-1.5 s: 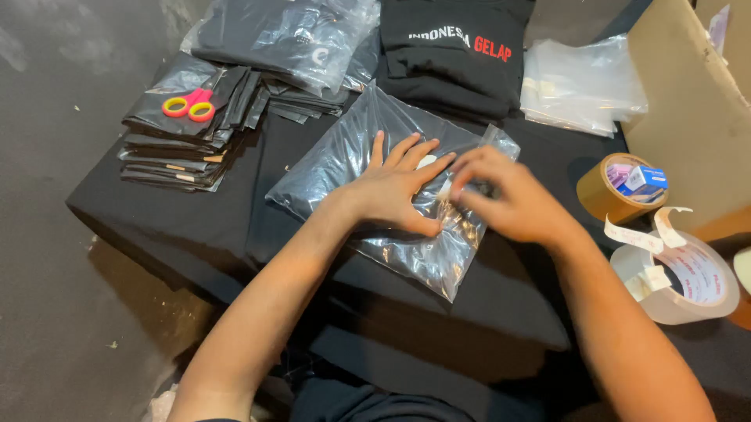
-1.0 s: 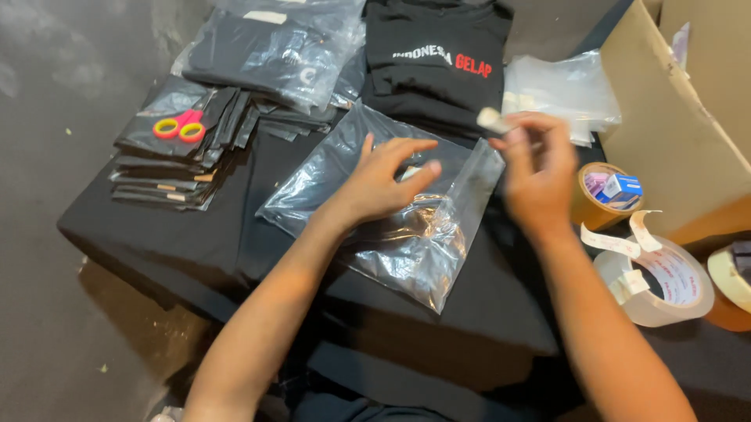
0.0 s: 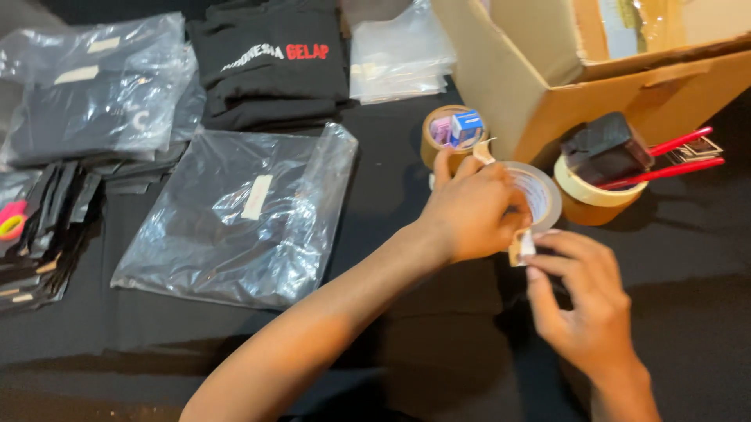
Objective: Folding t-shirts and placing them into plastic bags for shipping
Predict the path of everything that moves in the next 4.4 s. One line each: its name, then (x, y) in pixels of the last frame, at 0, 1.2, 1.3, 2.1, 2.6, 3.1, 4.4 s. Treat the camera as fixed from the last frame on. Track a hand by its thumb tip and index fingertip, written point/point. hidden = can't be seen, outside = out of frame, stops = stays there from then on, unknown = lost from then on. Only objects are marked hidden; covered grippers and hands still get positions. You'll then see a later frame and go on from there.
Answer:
clear plastic bag: (241, 217) (246, 216) (242, 214) (205, 254) (194, 243) (279, 243) (269, 204)
folded black t-shirt: (225, 217) (240, 207) (236, 199) (199, 231) (190, 222) (271, 249) (310, 159)
white label strip: (522, 246) (524, 231) stops
left hand: (521, 221)/(518, 230) (234, 227)/(219, 187) (213, 220)/(212, 179) (225, 273)/(219, 264) (188, 239)/(216, 226) (181, 207)/(163, 187) (195, 212)/(181, 198)
right hand: (535, 267)/(529, 263) (305, 176)/(329, 171) (307, 197)/(326, 181) (302, 295)/(295, 278) (263, 260)/(243, 247) (373, 204)/(330, 212) (297, 154)/(308, 130)

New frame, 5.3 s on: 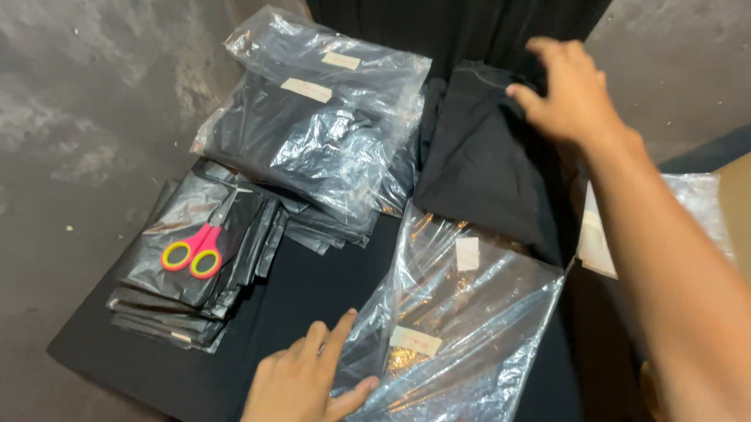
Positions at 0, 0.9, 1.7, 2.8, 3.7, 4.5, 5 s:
clear plastic bag: (452, 328) (390, 405) (428, 352) (453, 360) (446, 373) (435, 342) outside
folded black t-shirt: (487, 152) (523, 188) stops
left hand: (374, 382)/(348, 311) (302, 337)/(284, 305) (288, 251)/(301, 224) (327, 269)/(332, 254) (356, 397)/(360, 335) (328, 307)/(321, 257) (386, 297)/(430, 267)
right hand: (513, 93)/(531, 45) (505, 409)/(532, 397) (548, 267)/(547, 261) (587, 273)/(582, 257) (520, 395)/(526, 339) (450, 289)/(458, 250) (503, 353)/(524, 311)

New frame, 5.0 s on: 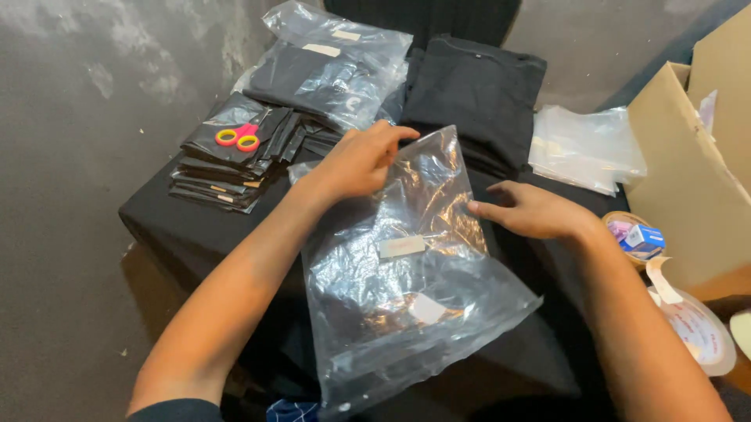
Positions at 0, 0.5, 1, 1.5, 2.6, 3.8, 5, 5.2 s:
clear plastic bag: (405, 270) (437, 213) (433, 211) (437, 211) (442, 201) (443, 235) (433, 236) (434, 235)
left hand: (383, 163)/(414, 137) (370, 169)/(337, 131) (370, 181)/(366, 164) (366, 181)/(369, 168) (362, 169)/(366, 151) (367, 169)/(372, 152) (348, 174)/(366, 170) (350, 173)/(368, 172)
right hand: (471, 206)/(489, 196) (511, 194)/(511, 188) (508, 216)/(515, 188) (511, 209)/(513, 189) (526, 216)/(525, 208) (528, 193)/(533, 168) (520, 208)/(513, 195) (523, 209)/(514, 198)

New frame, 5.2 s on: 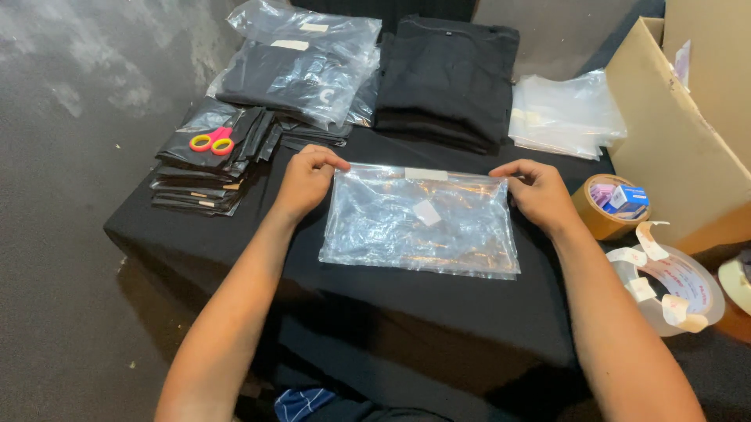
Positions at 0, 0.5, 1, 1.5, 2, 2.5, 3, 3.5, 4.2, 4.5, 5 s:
clear plastic bag: (420, 220) (410, 230) (419, 227) (418, 225) (416, 225) (413, 225) (419, 226) (419, 230) (425, 215) (442, 141) (425, 185)
left hand: (329, 167)/(347, 164) (349, 160)/(364, 156) (408, 209)/(413, 181) (409, 209)/(412, 182) (411, 212)/(412, 184) (410, 211)/(412, 185) (405, 211)/(411, 178) (398, 208)/(410, 169) (425, 179)/(422, 169) (409, 117)/(401, 113) (394, 174)/(387, 153)
right hand: (506, 185)/(496, 174) (472, 170)/(459, 156) (440, 215)/(432, 186) (428, 242)/(430, 189) (431, 241)/(432, 188) (409, 275)/(409, 207) (479, 176)/(492, 160) (505, 158)/(525, 153) (513, 156)/(510, 164) (519, 157)/(540, 134) (508, 157)/(504, 165)

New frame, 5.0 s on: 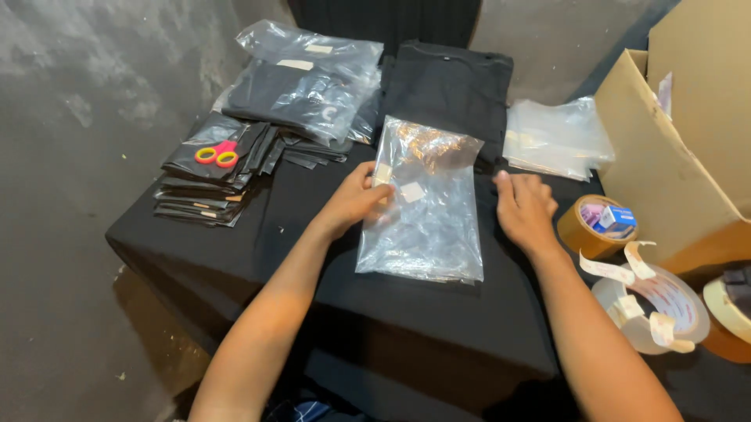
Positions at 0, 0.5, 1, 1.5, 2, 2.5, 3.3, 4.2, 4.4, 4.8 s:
clear plastic bag: (422, 202) (429, 194) (441, 200) (450, 225) (444, 226) (430, 229) (444, 236) (586, 46) (574, 116) (557, 130)
left hand: (392, 190)/(386, 170) (393, 186)/(396, 158) (397, 194)/(394, 175) (396, 188)/(399, 181) (393, 211)/(407, 190) (437, 231)/(433, 190) (434, 255)/(429, 201) (434, 178)/(427, 141) (423, 154)/(420, 112) (408, 138)/(411, 118)
right hand: (503, 176)/(499, 184) (465, 193)/(463, 180) (469, 202)/(473, 184) (490, 208)/(486, 202) (484, 198)/(480, 185) (434, 216)/(435, 180) (434, 206)/(433, 190) (602, 53)/(609, 52) (549, 111)/(547, 111) (494, 117)/(506, 105)

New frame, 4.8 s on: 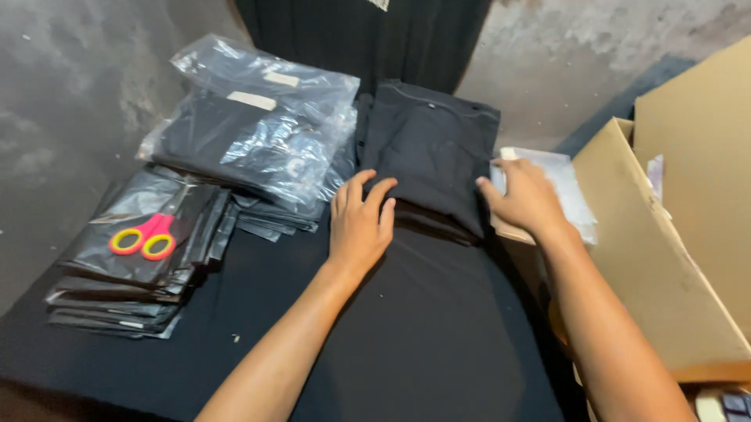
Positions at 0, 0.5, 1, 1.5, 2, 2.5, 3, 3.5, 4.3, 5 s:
black t-shirt in a clear bag: (255, 124) (251, 124) (257, 134) (266, 150) (284, 150) (381, 330) (374, 310) (372, 309) (372, 313) (380, 341)
white label strip: (252, 101) (252, 101) (258, 116) (274, 127) (284, 122) (387, 289) (381, 272) (379, 276) (383, 290) (426, 239)
left hand: (390, 203)/(394, 182) (261, 183)/(262, 167) (215, 128)/(246, 150) (240, 158)/(235, 170) (233, 157)/(245, 156) (295, 292)/(268, 312) (368, 266)/(390, 240) (365, 257)/(383, 239) (365, 260)/(379, 242) (434, 277)/(423, 236)
right hand: (483, 181)/(494, 165) (302, 213)/(297, 170) (301, 160)/(308, 167) (323, 104)/(329, 90) (320, 91)/(335, 85) (472, 277)/(490, 269) (391, 270)/(382, 257) (387, 277)/(382, 270) (392, 325)/(394, 267) (449, 255)/(456, 253)

